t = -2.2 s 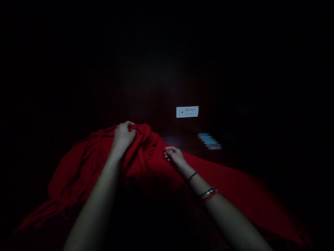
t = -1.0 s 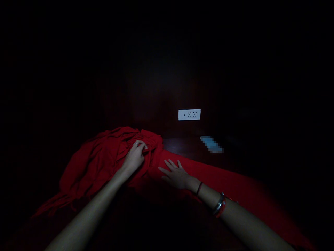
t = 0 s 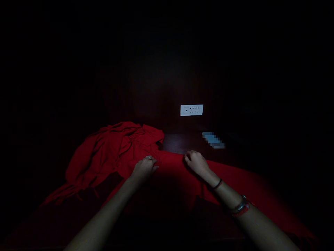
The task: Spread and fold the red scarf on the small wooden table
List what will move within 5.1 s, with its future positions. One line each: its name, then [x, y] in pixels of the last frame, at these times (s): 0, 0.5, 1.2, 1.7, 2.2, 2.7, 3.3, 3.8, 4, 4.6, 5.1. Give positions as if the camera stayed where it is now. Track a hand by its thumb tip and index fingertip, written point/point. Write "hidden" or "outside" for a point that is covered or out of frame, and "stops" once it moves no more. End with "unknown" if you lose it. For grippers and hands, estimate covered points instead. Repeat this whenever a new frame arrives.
left hand: [157, 166]/[156, 164] [158, 165]/[156, 164] [155, 158]/[157, 153] [151, 159]/[156, 156] [161, 162]/[160, 166] [168, 164]/[163, 148] [169, 163]/[165, 149] [168, 158]/[166, 144] [171, 159]/[166, 145] [170, 159]/[165, 148] [171, 160]/[162, 146]
right hand: [187, 156]/[186, 158] [195, 166]/[192, 167] [191, 163]/[194, 163] [190, 163]/[192, 164] [189, 163]/[192, 164] [190, 163]/[192, 164] [195, 165]/[196, 165] unknown

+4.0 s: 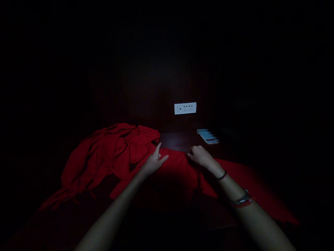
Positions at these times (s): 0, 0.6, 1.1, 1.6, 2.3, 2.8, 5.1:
left hand: [166, 157]/[161, 144] [165, 157]/[160, 147] [166, 158]/[157, 145] [163, 157]/[159, 146] [168, 157]/[160, 147] [170, 159]/[159, 146] [160, 159]/[163, 154]
right hand: [189, 154]/[191, 157] [190, 160]/[188, 160] [183, 160]/[184, 168] [177, 161]/[175, 162] [178, 162]/[176, 162] [181, 162]/[177, 160] [240, 163]/[235, 163]

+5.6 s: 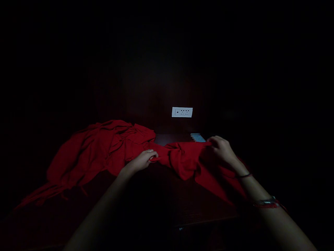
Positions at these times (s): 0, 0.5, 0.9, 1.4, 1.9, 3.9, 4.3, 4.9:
left hand: [151, 159]/[157, 159] [154, 164]/[159, 160] [164, 153]/[165, 156] [176, 155]/[174, 160] [181, 153]/[181, 152] [171, 151]/[172, 147] [169, 155]/[171, 148] [164, 161]/[167, 153]
right hand: [213, 147]/[208, 144] [202, 157]/[201, 155] [199, 172]/[193, 170] [208, 163]/[202, 163] [204, 174]/[194, 172] [201, 169]/[202, 167] [187, 170]/[185, 157] [189, 181]/[188, 163]

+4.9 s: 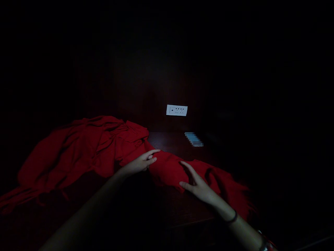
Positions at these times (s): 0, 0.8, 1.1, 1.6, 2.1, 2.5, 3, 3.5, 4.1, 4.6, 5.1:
left hand: [157, 160]/[160, 152] [153, 173]/[156, 158] [154, 177]/[152, 156] [150, 165]/[152, 158] [145, 176]/[150, 176] [158, 173]/[151, 176] [158, 147]/[160, 146] [165, 156]/[162, 147] [159, 146]/[159, 143] [159, 153]/[158, 148] [165, 154]/[163, 149]
right hand: [182, 181]/[181, 162] [178, 182]/[179, 159] [178, 165]/[179, 149] [171, 194]/[166, 173] [164, 193]/[158, 176] [172, 163]/[166, 159] [177, 148]/[178, 146] [180, 152]/[184, 140] [176, 147]/[178, 135] [166, 163]/[166, 147] [187, 147]/[181, 141]

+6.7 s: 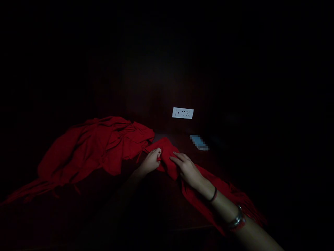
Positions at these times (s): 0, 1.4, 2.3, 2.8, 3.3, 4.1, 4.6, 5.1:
left hand: [158, 161]/[159, 157] [159, 144]/[157, 146] [158, 146]/[155, 148] [156, 156]/[159, 152] [164, 162]/[166, 152] [177, 171]/[175, 165] [175, 164]/[172, 158] [168, 160]/[170, 158]

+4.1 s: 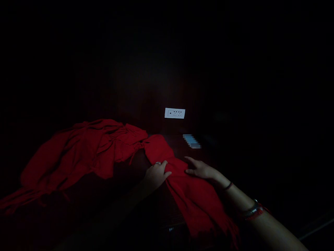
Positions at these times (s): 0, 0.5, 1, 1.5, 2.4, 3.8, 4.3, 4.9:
left hand: [169, 171]/[167, 165] [167, 165]/[164, 159] [160, 161]/[162, 159] [161, 167]/[157, 159] [167, 174]/[166, 163] [171, 201]/[180, 188] [173, 188]/[178, 178] [181, 232]/[182, 205]
right hand: [186, 172]/[183, 157] [180, 159]/[179, 160] [182, 159]/[178, 153] [184, 163]/[181, 161] [188, 165]/[188, 153] [202, 181]/[194, 172] [201, 181]/[194, 171] [216, 195]/[204, 185]

